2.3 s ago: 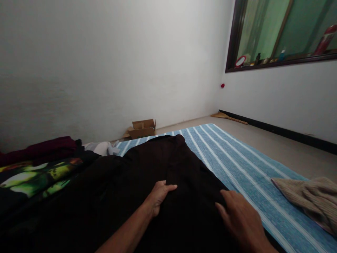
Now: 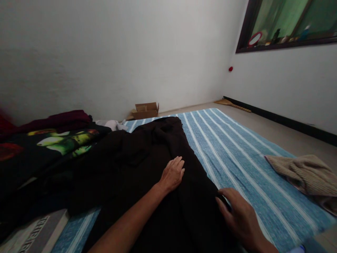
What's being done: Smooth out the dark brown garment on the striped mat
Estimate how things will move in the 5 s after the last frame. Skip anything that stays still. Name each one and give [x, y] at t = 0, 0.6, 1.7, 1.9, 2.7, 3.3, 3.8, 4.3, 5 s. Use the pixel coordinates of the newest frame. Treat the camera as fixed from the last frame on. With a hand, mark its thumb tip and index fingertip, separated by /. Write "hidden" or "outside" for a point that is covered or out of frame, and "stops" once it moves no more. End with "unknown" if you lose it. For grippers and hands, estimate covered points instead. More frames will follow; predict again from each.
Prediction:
dark brown garment: [150, 176] [149, 182] [148, 187] stops
left hand: [183, 169]/[187, 163] [195, 222]/[183, 193] [192, 231]/[192, 205] [193, 226]/[193, 202] [187, 238]/[191, 212] [194, 211]/[198, 205] [209, 186]/[204, 171] [211, 208]/[203, 181] [195, 196]/[189, 175]
right hand: [219, 199]/[216, 196] [220, 202]/[223, 206] [231, 230]/[224, 197] [229, 231]/[227, 202] [241, 236]/[223, 210] [243, 233]/[226, 214] [240, 232]/[223, 219] unknown

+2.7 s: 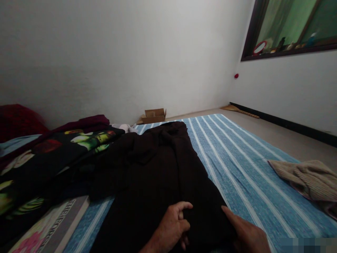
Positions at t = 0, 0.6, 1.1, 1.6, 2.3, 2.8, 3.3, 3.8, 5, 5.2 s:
left hand: [187, 228]/[192, 207] [194, 204]/[198, 200] [210, 185]/[207, 172] [211, 204]/[204, 180] [197, 193]/[192, 175] [193, 185]/[190, 171] [195, 189]/[192, 173] [193, 198]/[191, 181] unknown
right hand: [240, 234]/[223, 207] [242, 232]/[224, 210] [240, 231]/[223, 216] unknown

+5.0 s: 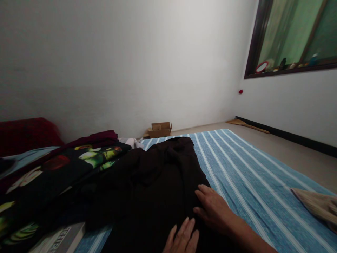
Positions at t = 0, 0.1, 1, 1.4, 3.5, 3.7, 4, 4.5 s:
dark brown garment: [157, 195] [157, 195] [161, 173] [162, 172] [161, 175] stops
right hand: [197, 209]/[194, 195] [190, 184]/[188, 177] [179, 173]/[183, 166] [179, 171]/[183, 165] [180, 170]/[184, 164] unknown

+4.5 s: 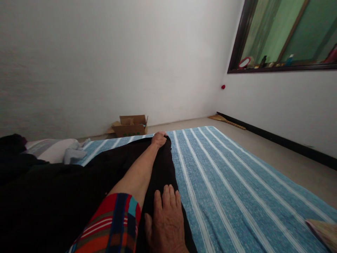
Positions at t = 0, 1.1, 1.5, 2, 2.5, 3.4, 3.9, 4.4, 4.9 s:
dark brown garment: [120, 204] [120, 204] [114, 210] outside stops
left hand: [169, 137]/[168, 137] [169, 140]/[170, 140] [174, 156]/[171, 149] [178, 164]/[174, 156] [175, 172]/[174, 162] outside/[158, 241] outside unknown
right hand: [145, 213]/[155, 192] [148, 217]/[155, 198] [148, 218]/[155, 197] [148, 219]/[156, 198] [149, 221]/[155, 198] [163, 225]/[162, 205] outside/[169, 220] outside outside

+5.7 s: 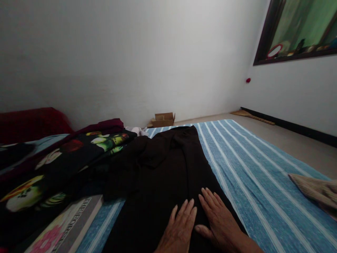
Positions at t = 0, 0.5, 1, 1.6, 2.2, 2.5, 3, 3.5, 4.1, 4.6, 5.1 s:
left hand: outside/[198, 208] [190, 231]/[198, 210] outside/[199, 206] [200, 246]/[199, 202] [210, 208]/[206, 187] [210, 207]/[206, 188] [209, 208]/[206, 189] [209, 196]/[204, 180] [207, 185]/[199, 171] [207, 187]/[200, 173] [199, 182]/[197, 174]

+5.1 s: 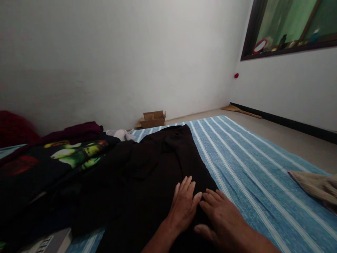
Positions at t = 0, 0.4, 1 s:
dark brown garment: [152, 186] [152, 186] [151, 174]
left hand: [199, 194]/[195, 182] [147, 180]/[154, 166] [125, 147]/[126, 147]
right hand: [196, 230]/[196, 202] [179, 162]/[183, 161] [168, 151]/[168, 144]

